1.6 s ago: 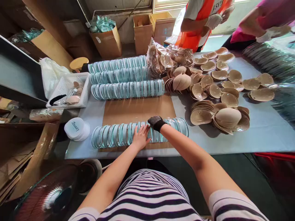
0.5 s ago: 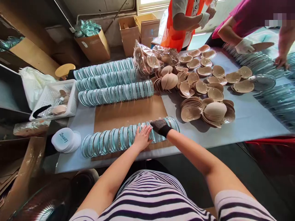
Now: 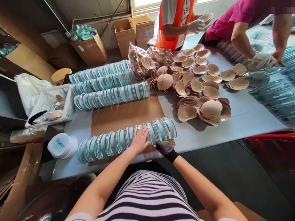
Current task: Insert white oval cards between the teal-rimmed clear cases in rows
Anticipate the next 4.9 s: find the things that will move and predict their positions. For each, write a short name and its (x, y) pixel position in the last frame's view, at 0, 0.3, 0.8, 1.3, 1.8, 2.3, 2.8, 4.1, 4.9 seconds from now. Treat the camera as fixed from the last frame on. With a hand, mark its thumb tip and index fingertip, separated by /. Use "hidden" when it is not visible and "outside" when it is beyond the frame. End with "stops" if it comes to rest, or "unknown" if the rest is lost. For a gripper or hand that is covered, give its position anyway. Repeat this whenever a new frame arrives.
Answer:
bunch of white oval cards: (59, 144) (59, 144) (59, 144) (59, 144) (59, 144) (59, 144) (58, 142) (45, 145) (42, 142)
left hand: (150, 140)/(150, 129) (158, 138)/(157, 126) (158, 137)/(157, 127) (165, 138)/(166, 126) (164, 138)/(167, 126) (129, 135)/(126, 125) (62, 154)/(55, 151) (46, 149)/(43, 144) (40, 147)/(40, 145)
right hand: (156, 142)/(157, 142) (157, 122)/(157, 122) (164, 144)/(163, 142) unknown

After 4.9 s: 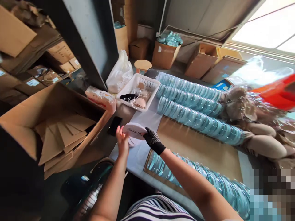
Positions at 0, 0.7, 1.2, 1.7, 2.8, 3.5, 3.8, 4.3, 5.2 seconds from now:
bunch of white oval cards: (135, 131) outside outside outside (266, 199) (277, 207) (285, 218) (260, 190) (263, 195)
white oval card: hidden hidden hidden hidden hidden hidden hidden outside (249, 217)
left hand: (130, 133)/(128, 130) outside outside outside (260, 200)/(250, 188) (272, 208)/(260, 195) (279, 220)/(269, 207) (256, 192)/(248, 183) (259, 197)/(250, 186)
right hand: (141, 134)/(141, 132) outside outside unknown

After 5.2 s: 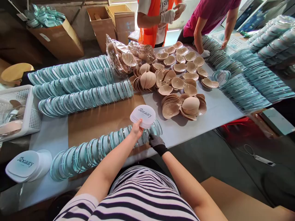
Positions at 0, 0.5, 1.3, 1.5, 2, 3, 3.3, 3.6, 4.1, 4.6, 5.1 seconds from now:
bunch of white oval cards: (143, 115) (143, 123) (132, 120) (132, 121) (133, 121) (121, 122) (122, 122) (122, 122) (122, 123) (114, 132) (106, 129)
white oval card: hidden hidden hidden hidden hidden (142, 146) (132, 141) (133, 140) hidden hidden hidden
left hand: (142, 119)/(140, 115) (142, 125)/(140, 122) (130, 123)/(130, 120) (131, 123)/(131, 120) (132, 123)/(132, 120) (121, 125)/(120, 121) (121, 125)/(121, 121) (121, 125)/(121, 121) (122, 126)/(121, 121) (114, 135)/(114, 131) (104, 132)/(105, 128)
right hand: (149, 138)/(147, 137) (155, 124)/(157, 117) (147, 149)/(148, 146) (146, 142)/(147, 142) (139, 141)/(138, 141) (146, 153)/(147, 148) (135, 149)/(137, 147) (135, 145)/(136, 145) (128, 145)/(128, 146) (120, 134)/(126, 122) (131, 147)/(135, 145)

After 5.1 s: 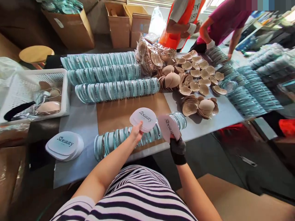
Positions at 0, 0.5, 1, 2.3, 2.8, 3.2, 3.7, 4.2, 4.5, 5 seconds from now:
bunch of white oval cards: (143, 119) (146, 120) (146, 120) (136, 120) (137, 120) (137, 120) (131, 126) (128, 122) stops
white oval card: (168, 128) (154, 136) (153, 135) hidden hidden hidden hidden hidden hidden hidden
white oval card: hidden hidden hidden (147, 145) (145, 137) hidden hidden hidden hidden hidden
white oval card: hidden hidden hidden hidden hidden hidden (148, 126) (137, 150) (138, 149) (135, 151)
left hand: (143, 122)/(141, 119) (145, 122)/(144, 118) (145, 122)/(144, 119) (135, 122)/(134, 119) (136, 122)/(134, 119) (137, 122)/(134, 119) (132, 127)/(130, 125) (127, 124)/(125, 121) stops
right hand: (170, 136)/(169, 136) (156, 142)/(157, 140) (154, 139)/(152, 139) (151, 152)/(149, 148) (146, 141)/(145, 142) (148, 131)/(147, 133) (151, 134)/(149, 134) (140, 157)/(138, 153) (145, 157)/(143, 150) (139, 157)/(136, 151)

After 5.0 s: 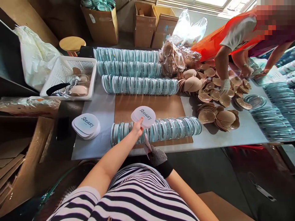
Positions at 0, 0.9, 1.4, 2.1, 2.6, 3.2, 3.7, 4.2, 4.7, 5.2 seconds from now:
bunch of white oval cards: (143, 116) (143, 116) (145, 119) (132, 115) (131, 116) (131, 116) (133, 119) (120, 116) stops
white oval card: (147, 144) (148, 134) hidden hidden hidden hidden hidden hidden hidden hidden
white oval card: hidden hidden hidden (141, 148) (140, 135) hidden hidden hidden hidden hidden
white oval card: hidden hidden hidden hidden hidden hidden hidden (136, 146) (129, 136) (131, 132)
left hand: (143, 117)/(141, 115) (142, 118)/(140, 115) (145, 120)/(142, 117) (131, 117)/(129, 115) (130, 117)/(129, 115) (130, 118)/(128, 115) (132, 120)/(129, 117) (118, 118)/(116, 116) stops
right hand: (150, 151)/(148, 145) (148, 140)/(147, 141) (160, 123)/(160, 120) (144, 154)/(142, 144) (140, 141)/(139, 141) (133, 136)/(134, 136) (144, 121)/(147, 114) (139, 146)/(140, 138) (130, 143)/(131, 138) (130, 137)/(129, 138)

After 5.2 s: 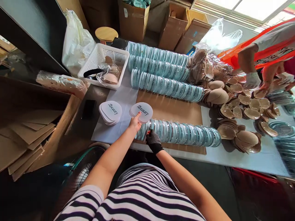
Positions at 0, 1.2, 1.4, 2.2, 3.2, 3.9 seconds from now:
bunch of white oval cards: (142, 112) (140, 112) (140, 112) (113, 108) (110, 110) (110, 110)
white oval card: hidden hidden hidden (154, 118) (136, 134) (136, 134)
left hand: (140, 112)/(139, 110) (140, 113)/(137, 111) (140, 113)/(137, 111) (116, 109)/(104, 104) (132, 126)/(135, 128) (133, 126)/(135, 126)
right hand: (147, 133)/(147, 134) (141, 133)/(144, 135) unknown

